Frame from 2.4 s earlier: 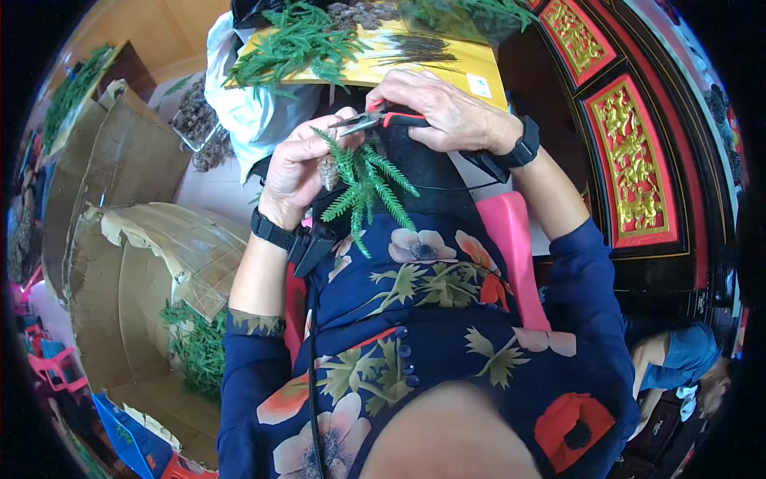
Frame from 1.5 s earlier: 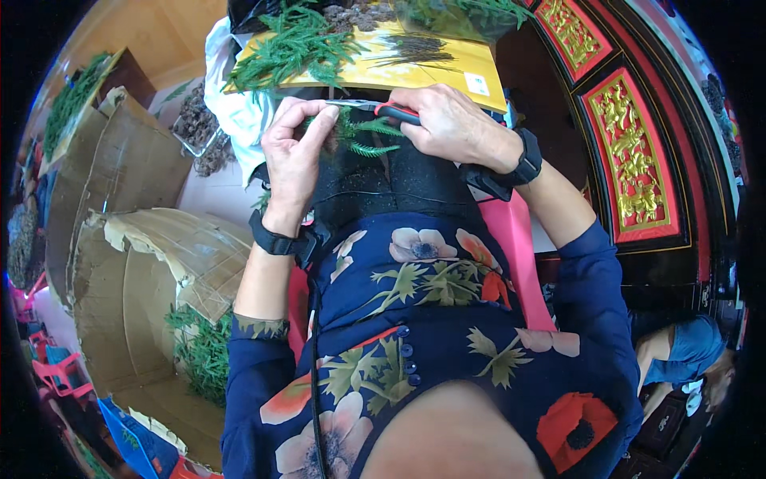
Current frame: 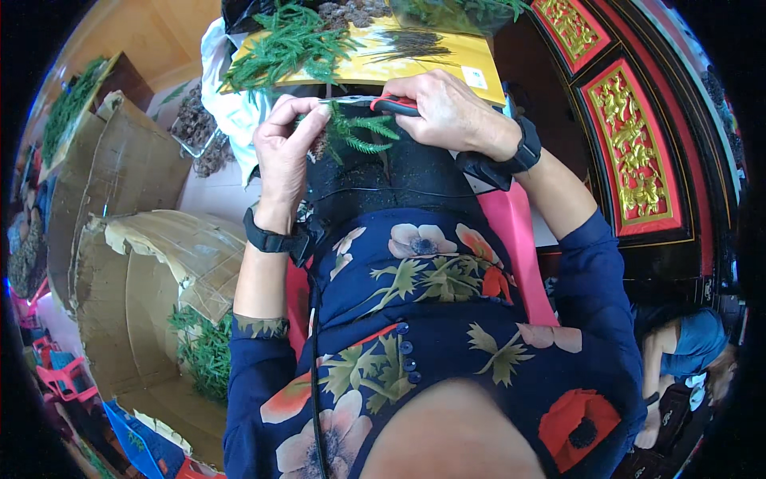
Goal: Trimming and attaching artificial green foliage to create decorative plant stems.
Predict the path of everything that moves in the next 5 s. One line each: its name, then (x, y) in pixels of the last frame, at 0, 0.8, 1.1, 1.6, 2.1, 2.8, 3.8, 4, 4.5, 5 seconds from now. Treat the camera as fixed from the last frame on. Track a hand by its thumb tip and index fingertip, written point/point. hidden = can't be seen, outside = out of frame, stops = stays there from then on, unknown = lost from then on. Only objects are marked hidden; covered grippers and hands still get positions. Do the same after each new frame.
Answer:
red-handled needle-nose pliers: (375, 103) (369, 95) (364, 99) (372, 92) (367, 91) (379, 91) (389, 89) (389, 90) (375, 97) (367, 98)
green artificial sprig with pine cone: (348, 129) (347, 149) (353, 156) (357, 134) (339, 144) (342, 153) (353, 138) (342, 129) (341, 126) (339, 119)
left hand: (321, 112)/(324, 111) (293, 124)/(305, 120) (302, 130)/(312, 131) (320, 115)/(320, 112) (317, 106)/(319, 103) (324, 109)/(331, 104) (323, 109)/(333, 105) (315, 106)/(324, 101) stops
right hand: (402, 116)/(394, 103) (394, 106)/(368, 80) (390, 110)/(364, 85) (393, 108)/(389, 92) (381, 111)/(385, 94) (394, 102)/(393, 83) (401, 105)/(398, 89) (398, 109)/(401, 90) (387, 114)/(396, 96) (379, 115)/(392, 99)

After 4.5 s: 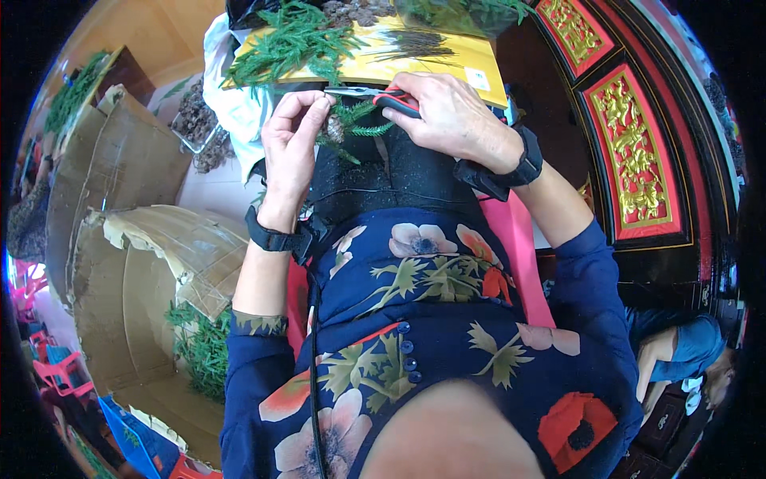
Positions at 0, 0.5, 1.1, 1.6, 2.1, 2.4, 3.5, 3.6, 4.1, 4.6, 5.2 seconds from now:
green artificial sprig with pine cone: (345, 125) (342, 117) (347, 139) (342, 135) (342, 139) (344, 140) (348, 131) (349, 131) (353, 134) (350, 139) (344, 152)
right hand: (390, 114)/(400, 96) (383, 114)/(396, 99) (386, 110)/(399, 96) (383, 120)/(398, 108) (380, 118)/(393, 108) (395, 97)/(397, 82) (387, 122)/(386, 115) (387, 120)/(393, 113) (391, 112)/(402, 102) (391, 115)/(399, 105) (393, 118)/(396, 106)

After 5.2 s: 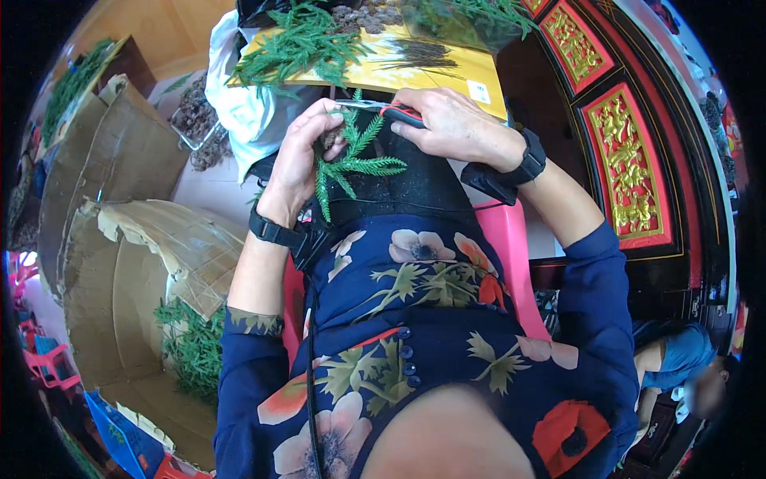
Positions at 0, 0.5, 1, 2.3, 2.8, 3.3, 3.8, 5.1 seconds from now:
red-handled needle-nose pliers: (384, 109) (373, 116) (401, 92) hidden (478, 74) stops
green artificial sprig with pine cone: (349, 156) (341, 158) (357, 119) hidden hidden hidden hidden hidden
clear plastic tub: (462, 26) (462, 26) (462, 26) (462, 26) (462, 26) (449, 12) outside (125, 261)
pile of green sprigs with pine cones: (468, 14) (468, 14) (468, 14) (468, 14) (468, 14) outside outside (98, 280)
left hand: (338, 115)/(341, 116) (333, 113)/(336, 114) (332, 104)/(334, 89) (372, 121)/(349, 111) (358, 126)/(345, 108) (339, 143)/(330, 128) (349, 148)/(342, 134) (135, 247)/(134, 251)
right hand: (399, 125)/(402, 114) (393, 130)/(396, 121) (412, 106)/(415, 100) (473, 81)/(481, 84) (487, 54)/(503, 60) (492, 17)/(485, 22) (502, 10)/(498, 11) (116, 205)/(120, 206)

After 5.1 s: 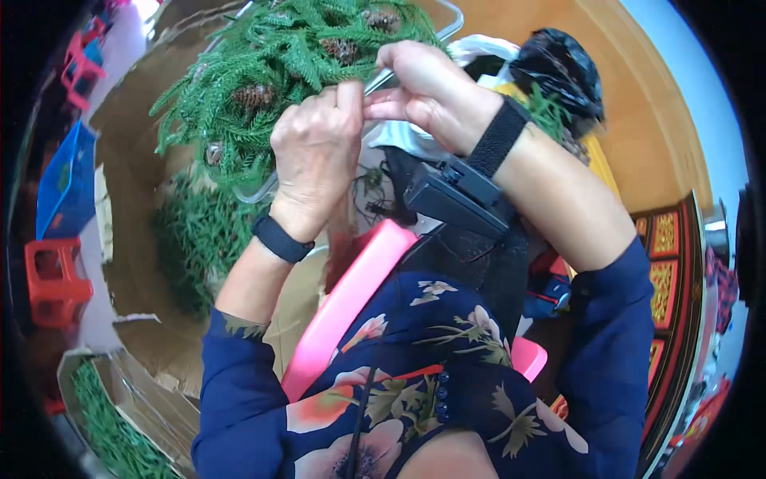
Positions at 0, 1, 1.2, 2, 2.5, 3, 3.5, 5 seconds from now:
clear plastic tub: (305, 96) (160, 130) (175, 131) (548, 140) (627, 200) (614, 208) hidden (616, 217)
pile of green sprigs with pine cones: (287, 74) (285, 221) (285, 221) (285, 221) (285, 221) (285, 221) (285, 221) hidden
left hand: (351, 107)/(349, 108) (95, 172)/(102, 149) (120, 109)/(135, 86) (510, 206)/(525, 207) (544, 253)/(577, 246) (481, 247)/(499, 237) (468, 242)/(477, 230) (569, 188)/(571, 182)
right hand: (375, 61)/(366, 63) (517, 164)/(509, 147) (532, 148)/(518, 135) (579, 221)/(556, 208) (634, 237)/(626, 223) (627, 239)/(615, 232) (629, 229)/(623, 224) (497, 253)/(493, 255)

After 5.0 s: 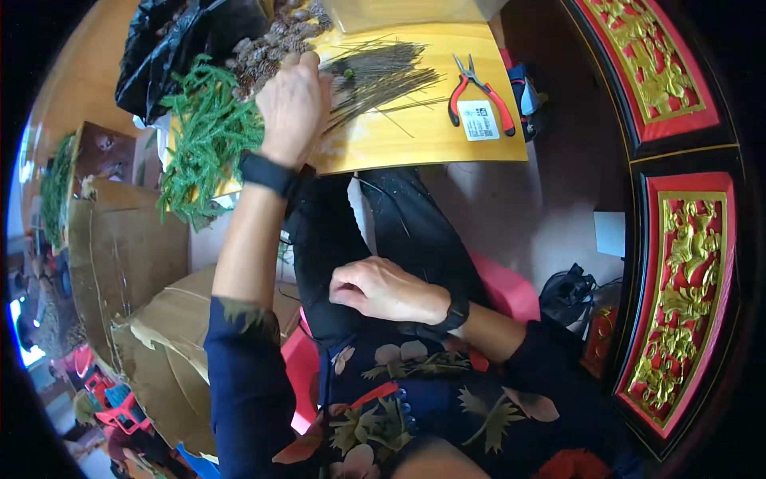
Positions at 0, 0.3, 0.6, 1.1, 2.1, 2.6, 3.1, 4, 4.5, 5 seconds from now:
thin dark wire: hidden hidden hidden hidden (379, 181) (367, 183) (358, 190) (306, 353) (305, 346) (305, 339)
small brown pine cone: hidden hidden hidden hidden hidden hidden (298, 169) (271, 331) (269, 328) (275, 322)
left hand: (323, 79)/(317, 69) (321, 77)/(315, 70) (311, 76)/(306, 75) outside (354, 189)/(361, 176) (298, 65)/(294, 52) (281, 183)/(278, 155) (278, 351)/(247, 330) (281, 348)/(248, 323) (282, 341)/(252, 321)
right hand: (339, 296)/(342, 293) (339, 298)/(340, 295) (335, 298)/(340, 294) (335, 302)/(336, 300) (406, 204)/(401, 187) (397, 198)/(392, 189) (391, 200)/(381, 188) (330, 349)/(327, 350) unknown

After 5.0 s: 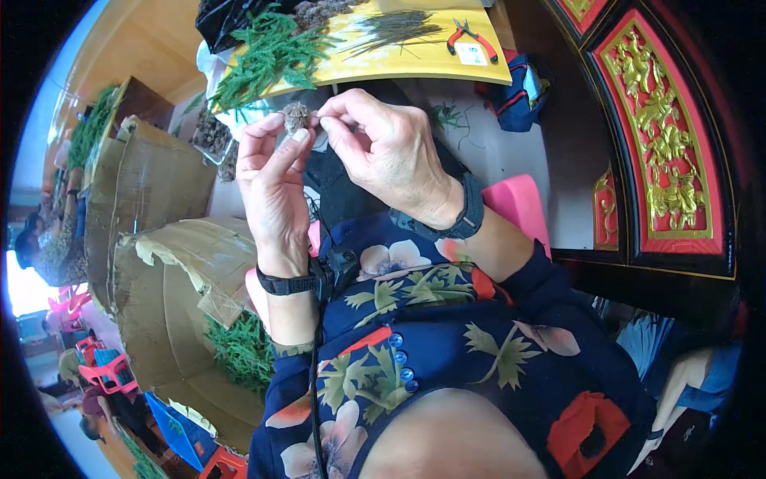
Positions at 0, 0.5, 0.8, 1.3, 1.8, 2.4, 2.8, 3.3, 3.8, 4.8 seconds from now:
thin dark wire: (317, 119) (299, 112) (308, 121) (301, 123) (301, 125) (316, 123) (333, 117) (330, 117) (321, 102) (330, 106)
small brown pine cone: (296, 116) (310, 114) (306, 120) (298, 123) (288, 122) (296, 133) (316, 143) (318, 141) (311, 133) (325, 139)
left hand: (294, 135)/(276, 116) (293, 122)/(290, 107) (282, 127)/(283, 112) (266, 130)/(277, 113) (257, 134)/(266, 109) (263, 138)/(279, 113) (285, 140)/(303, 128) (301, 131)/(310, 105) (322, 128)/(311, 97) (319, 135)/(333, 142)
right hand: (337, 121)/(335, 113) (334, 124)/(337, 115) (333, 126)/(337, 118) (332, 125)/(335, 118) (328, 128)/(332, 122) (342, 113)/(342, 106) (353, 108)/(351, 99) (351, 110)/(344, 96) (326, 124)/(326, 111) (337, 119)/(337, 121)

